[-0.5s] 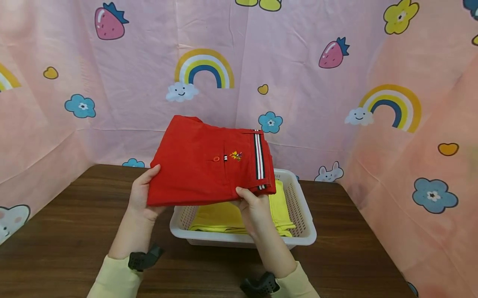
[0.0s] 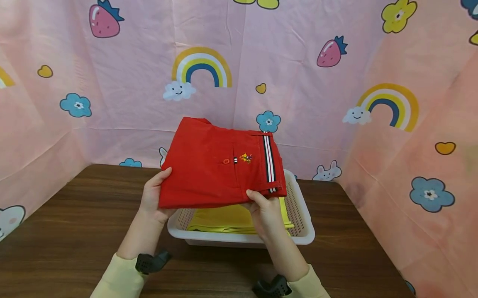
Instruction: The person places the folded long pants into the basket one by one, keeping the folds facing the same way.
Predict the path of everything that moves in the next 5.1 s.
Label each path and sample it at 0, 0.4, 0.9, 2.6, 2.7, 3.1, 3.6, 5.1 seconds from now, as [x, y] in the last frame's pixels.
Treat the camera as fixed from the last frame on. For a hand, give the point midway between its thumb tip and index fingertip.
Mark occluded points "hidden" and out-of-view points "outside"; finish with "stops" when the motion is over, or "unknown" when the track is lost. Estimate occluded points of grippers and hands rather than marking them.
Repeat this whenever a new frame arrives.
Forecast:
folded red pants with striped waistband: [222, 166] [230, 169] [236, 172] [240, 185] [240, 185] [242, 186] [242, 190] [242, 198]
left hand: [168, 165] [177, 171] [192, 178] [197, 183] [198, 183] [201, 183] [203, 184] [197, 187]
right hand: [243, 181] [251, 184] [259, 187] [279, 181] unknown

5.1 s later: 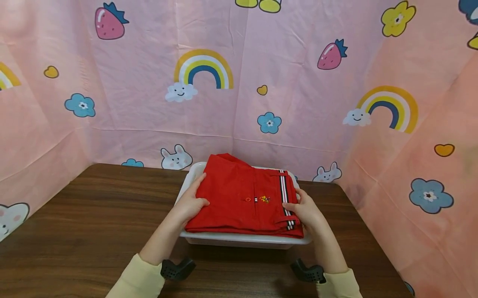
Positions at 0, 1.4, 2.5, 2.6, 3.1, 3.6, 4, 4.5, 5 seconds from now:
left hand: [199, 187] [209, 195] [207, 193] [205, 190] [201, 171] [200, 170] [199, 174] [197, 175] [201, 173]
right hand: [281, 195] [277, 203] [279, 199] [279, 196] [280, 178] [275, 175] [276, 179] stops

